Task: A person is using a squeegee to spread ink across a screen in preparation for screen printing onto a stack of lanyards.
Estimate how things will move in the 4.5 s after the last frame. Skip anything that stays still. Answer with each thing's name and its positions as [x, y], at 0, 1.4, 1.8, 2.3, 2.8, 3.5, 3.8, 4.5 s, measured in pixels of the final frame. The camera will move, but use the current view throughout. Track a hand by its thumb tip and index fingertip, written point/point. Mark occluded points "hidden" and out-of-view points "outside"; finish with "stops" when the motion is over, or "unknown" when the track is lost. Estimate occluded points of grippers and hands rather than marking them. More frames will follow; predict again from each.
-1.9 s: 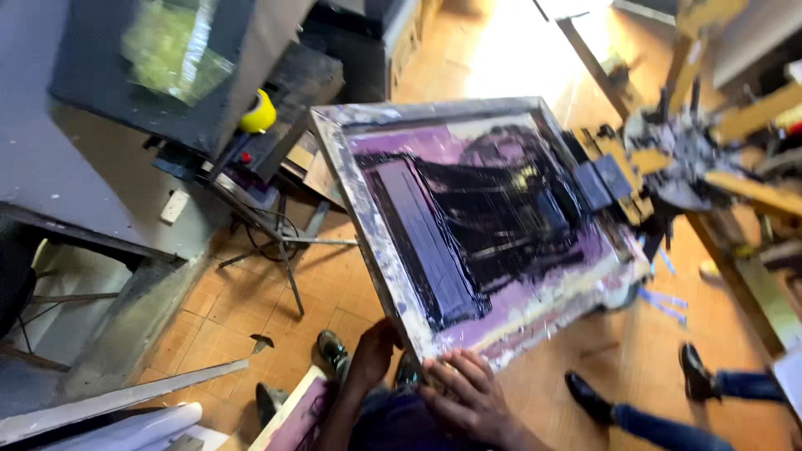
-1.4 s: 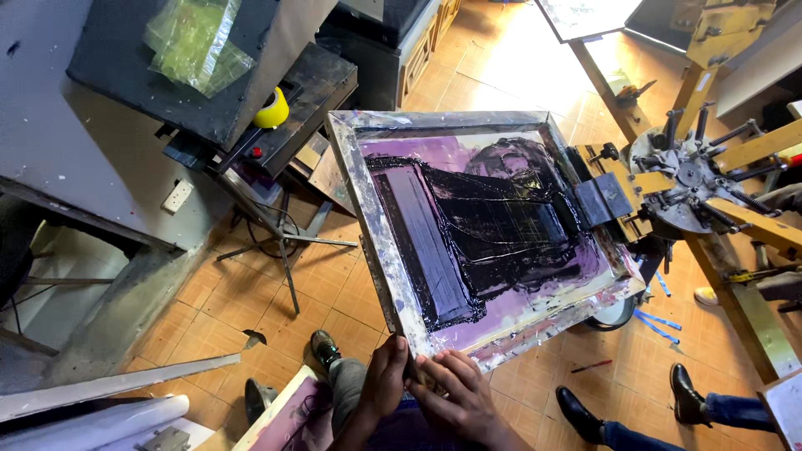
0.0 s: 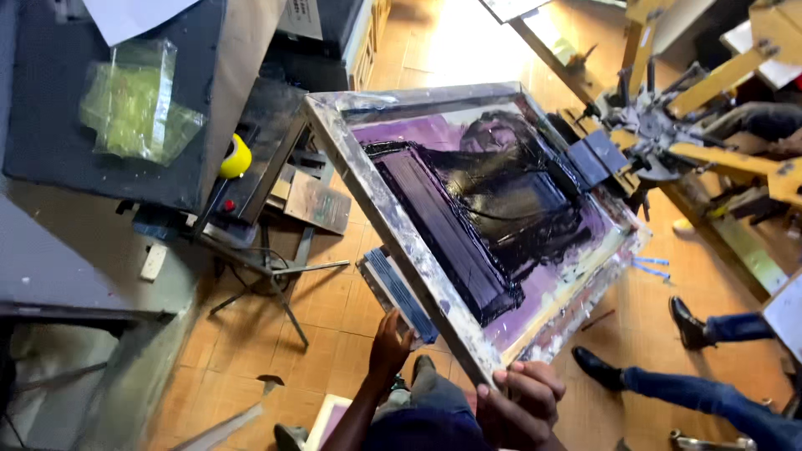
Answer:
press platen with blue lanyards: [399, 294] [402, 302] [397, 303] [395, 309] [389, 299] [373, 264] [349, 205] [360, 65]
left hand: [411, 330]/[399, 310] [407, 333]/[400, 316] [407, 335]/[400, 318] [404, 338]/[398, 345] [420, 350]/[391, 314] [393, 311]/[370, 282] [348, 261]/[347, 242] [393, 316]/[396, 323]
right hand: [484, 393]/[483, 390] [472, 394]/[476, 394] [477, 397]/[479, 394] [482, 390]/[483, 394] [480, 390]/[481, 392] [487, 401]/[490, 394] [491, 404]/[495, 398] [485, 406]/[511, 407]

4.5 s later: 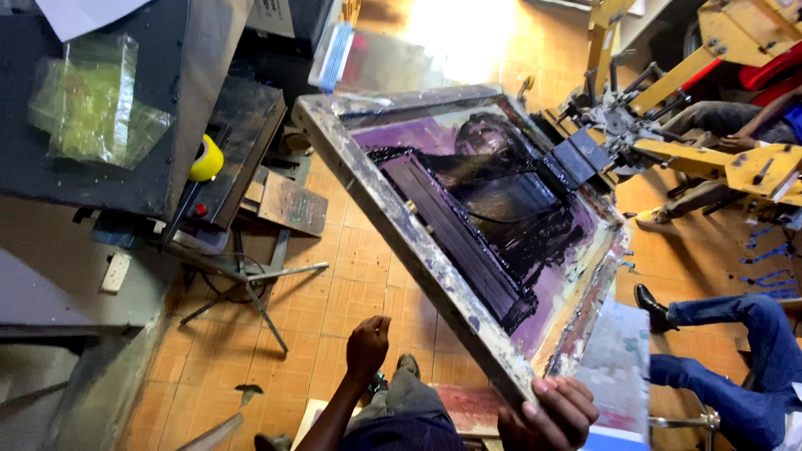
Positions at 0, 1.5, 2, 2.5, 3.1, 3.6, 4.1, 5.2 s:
ink-covered screen printing frame: [466, 232] [439, 251] [432, 261] [425, 255] stops
small dark squeegee: [579, 157] [579, 157] [522, 214] [476, 227] [318, 261] [343, 314] [344, 290] [412, 306]
left hand: [387, 320]/[390, 326] [374, 353]/[380, 364] [378, 353]/[389, 367] [373, 345]/[380, 360] [374, 351]/[382, 366] [372, 349]/[378, 365] [377, 357]/[387, 374] [375, 358]/[389, 373]
right hand: [503, 411]/[530, 410] [417, 406]/[411, 402] [498, 215]/[490, 210] [473, 215]/[480, 208] [334, 250]/[342, 248] [375, 306]/[360, 303] [368, 275]/[358, 276] [436, 300]/[427, 290]

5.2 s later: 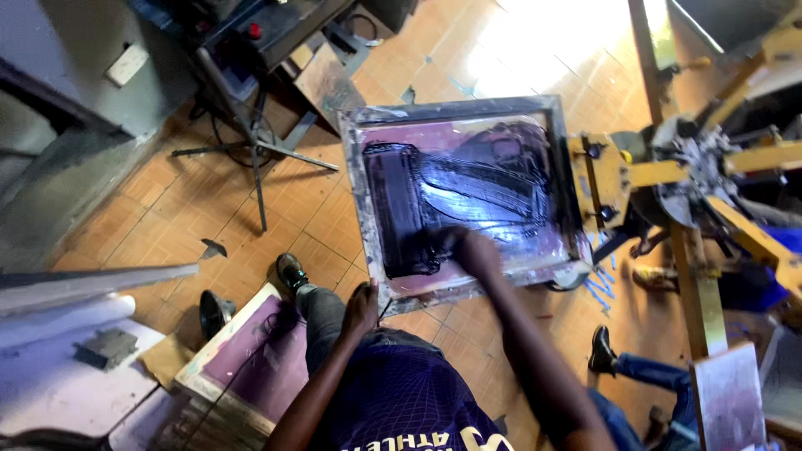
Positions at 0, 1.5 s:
ink-covered screen printing frame: [461, 203] [483, 203]
small dark squeegee: [441, 243] [611, 199]
right hand: [456, 250]/[451, 236] [432, 319]/[424, 319]

